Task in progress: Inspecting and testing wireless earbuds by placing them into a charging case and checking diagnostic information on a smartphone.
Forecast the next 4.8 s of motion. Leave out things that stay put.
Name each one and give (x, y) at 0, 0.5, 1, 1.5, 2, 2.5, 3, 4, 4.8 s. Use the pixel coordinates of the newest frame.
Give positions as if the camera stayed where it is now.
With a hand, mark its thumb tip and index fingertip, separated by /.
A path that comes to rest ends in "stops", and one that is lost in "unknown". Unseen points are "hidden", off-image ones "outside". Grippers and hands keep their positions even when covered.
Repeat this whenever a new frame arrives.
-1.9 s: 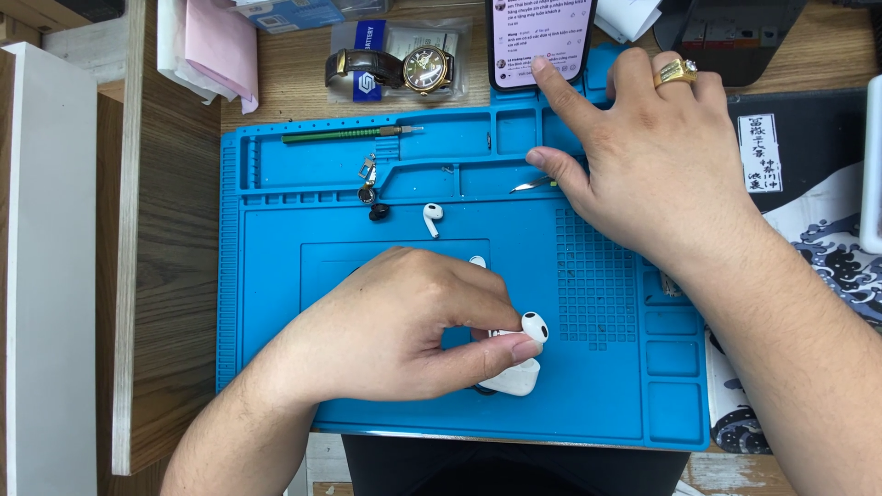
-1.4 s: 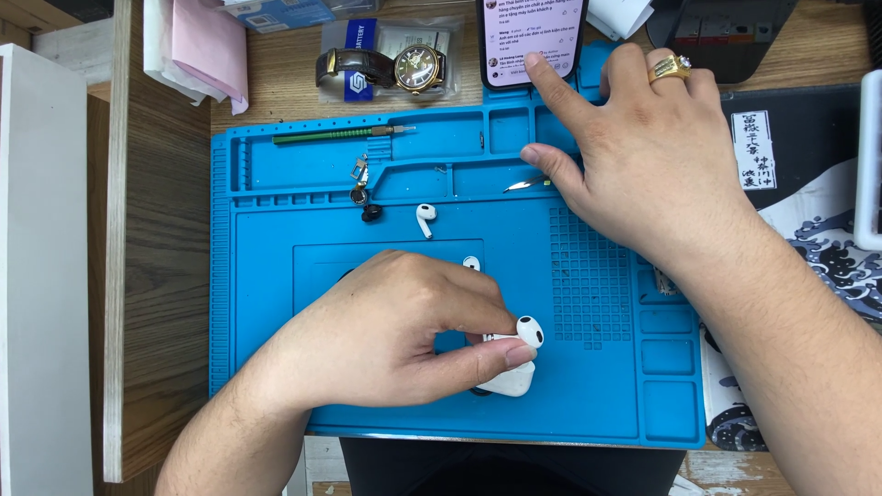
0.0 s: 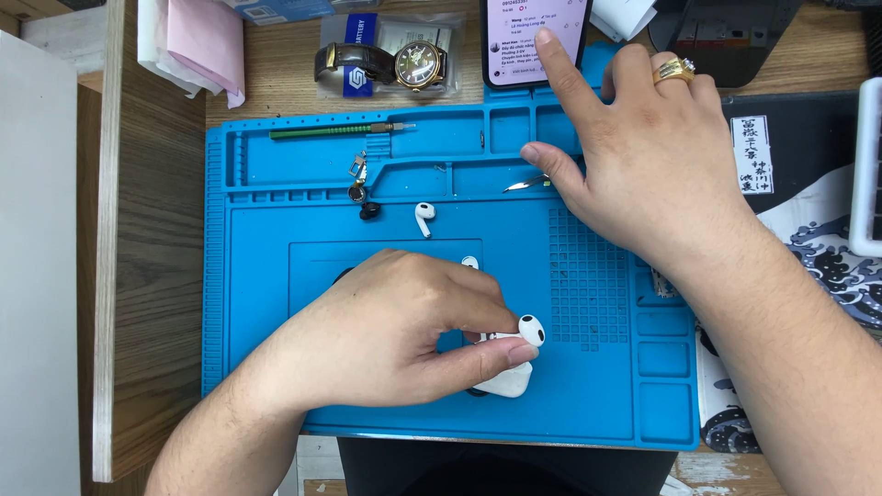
white wireless earbud: (529, 331) (527, 329) (530, 331) (529, 335) (532, 343) (538, 346) stops
left hand: (528, 354)/(511, 370) (528, 353)/(508, 370) (528, 355)/(503, 372) (528, 359)/(505, 374) (527, 371)/(523, 373) (536, 375)/(522, 384) stops
right hand: (528, 143)/(548, 30) (526, 146)/(550, 31) (525, 149)/(548, 34) (525, 151)/(548, 38) (526, 149)/(549, 32) (529, 151)/(552, 39) (528, 155)/(546, 49) (530, 148)/(544, 45) (527, 147)/(540, 40)

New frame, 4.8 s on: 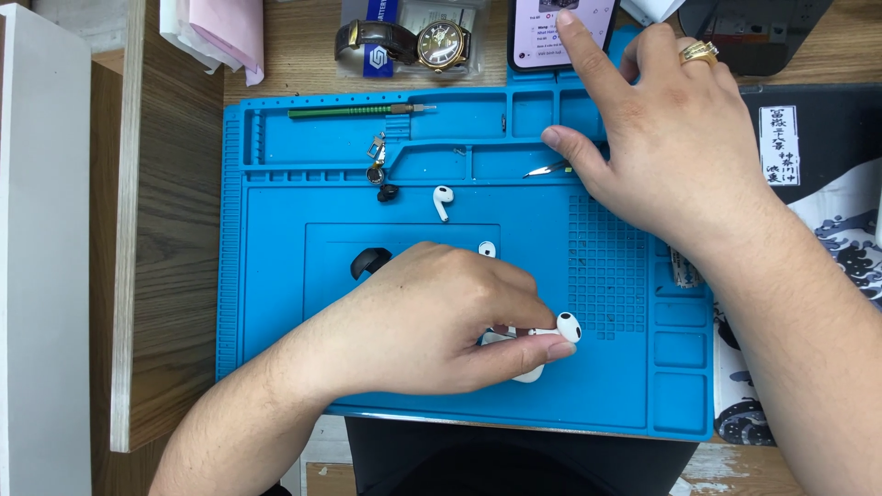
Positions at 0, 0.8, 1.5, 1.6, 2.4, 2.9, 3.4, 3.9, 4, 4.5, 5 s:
right hand: (551, 129)/(571, 17) (551, 128)/(590, 0) (552, 125)/outside (551, 125)/outside (552, 126)/(593, 2) (552, 127)/(570, 18) (552, 128)/(571, 21) (553, 128)/(571, 23) (552, 126)/(584, 7) (553, 128)/(573, 19) (551, 127)/(603, 1)

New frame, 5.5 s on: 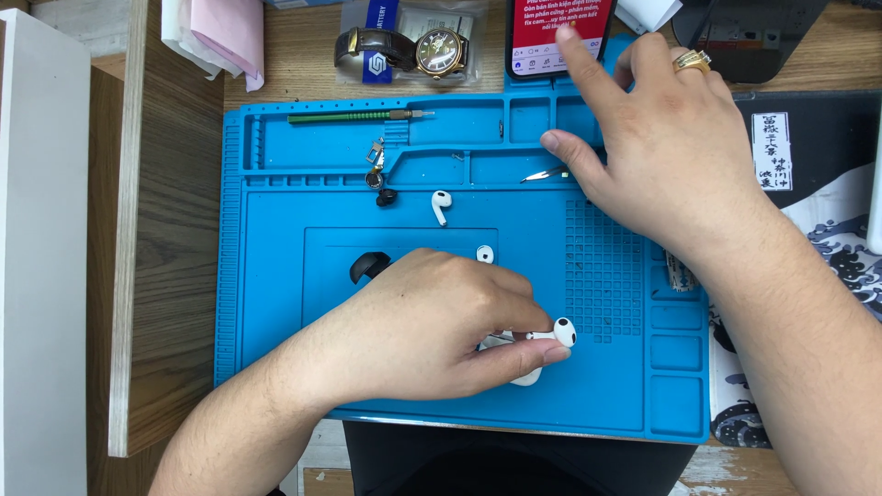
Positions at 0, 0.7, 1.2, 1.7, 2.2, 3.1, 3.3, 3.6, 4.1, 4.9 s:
right hand: (551, 133)/(577, 23) (548, 136)/(577, 15) (548, 140)/(558, 44) (550, 140)/(563, 41) (546, 139)/(573, 27) (550, 140)/(558, 50) stops

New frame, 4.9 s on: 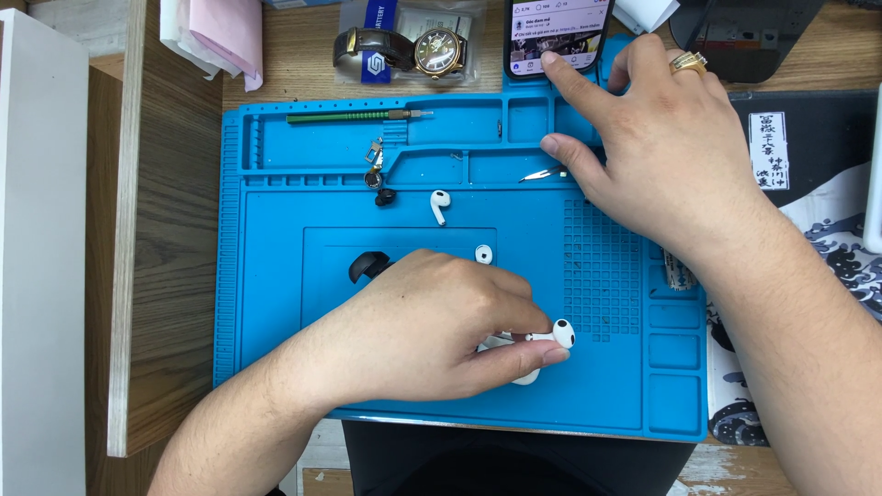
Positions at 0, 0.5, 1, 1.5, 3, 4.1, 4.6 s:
right hand: (550, 139)/(556, 53) (546, 137)/(567, 25) (547, 139)/(564, 40) (547, 138)/(557, 37) (544, 138)/(586, 9) (549, 142)/(551, 58) (547, 144)/(552, 59)

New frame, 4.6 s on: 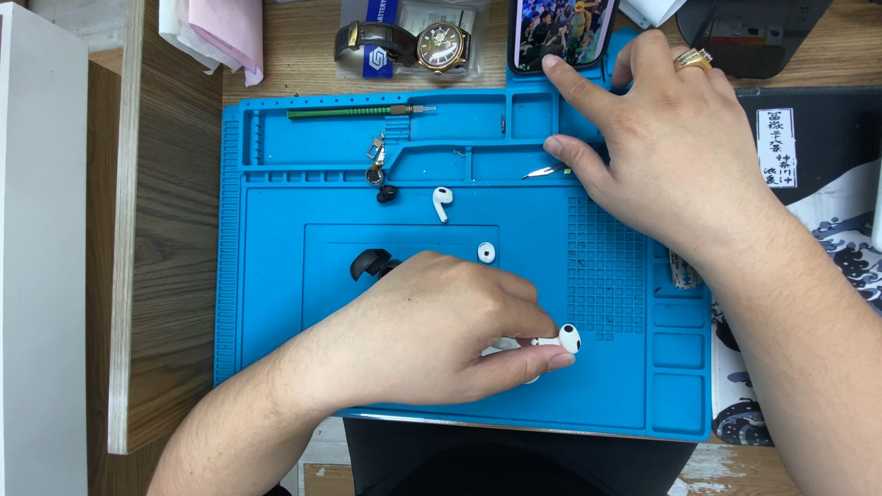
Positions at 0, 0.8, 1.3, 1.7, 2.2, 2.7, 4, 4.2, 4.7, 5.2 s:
right hand: (551, 140)/(557, 53) (552, 138)/(558, 51) (549, 140)/(566, 38) stops

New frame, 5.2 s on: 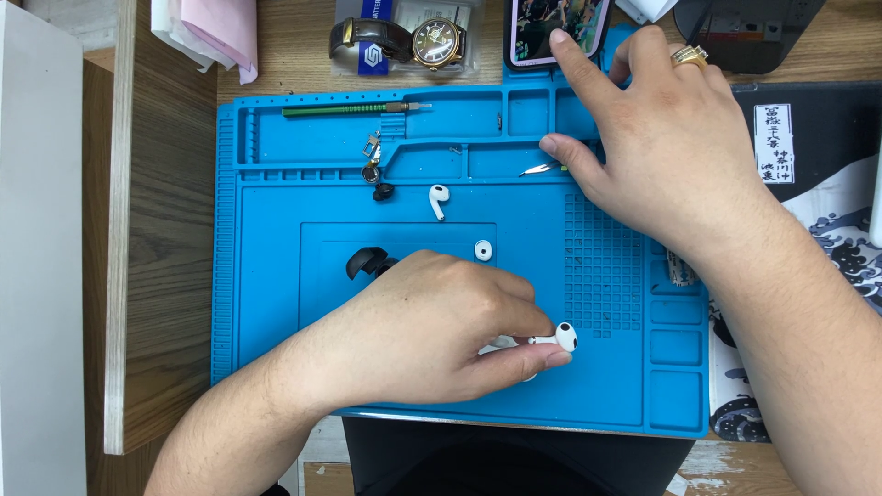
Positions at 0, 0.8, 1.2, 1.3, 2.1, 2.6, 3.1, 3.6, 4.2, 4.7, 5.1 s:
white wireless earbud: (562, 338) (562, 338) (563, 338) (562, 337) (542, 241) (496, 211) (507, 213) (505, 211) (519, 208) (529, 225) (529, 227)
left hand: (559, 355)/(531, 366) (558, 355)/(536, 364) (560, 355)/(534, 364) (560, 355)/(528, 365) (545, 248)/(529, 236) (501, 206)/(487, 216) (520, 213)/(495, 227) (513, 213)/(487, 232) (521, 206)/(505, 213) (531, 234)/(501, 245) (531, 236)/(507, 243)
right hand: (547, 138)/(564, 32) (547, 138)/(563, 32) (547, 138)/(554, 35) (548, 138)/(553, 35) (528, 165)/(501, 126) (511, 217)/(512, 196) (527, 216)/(548, 223) (531, 214)/(545, 216) (557, 132)/(557, 47) (580, 86)/outside (574, 93)/outside

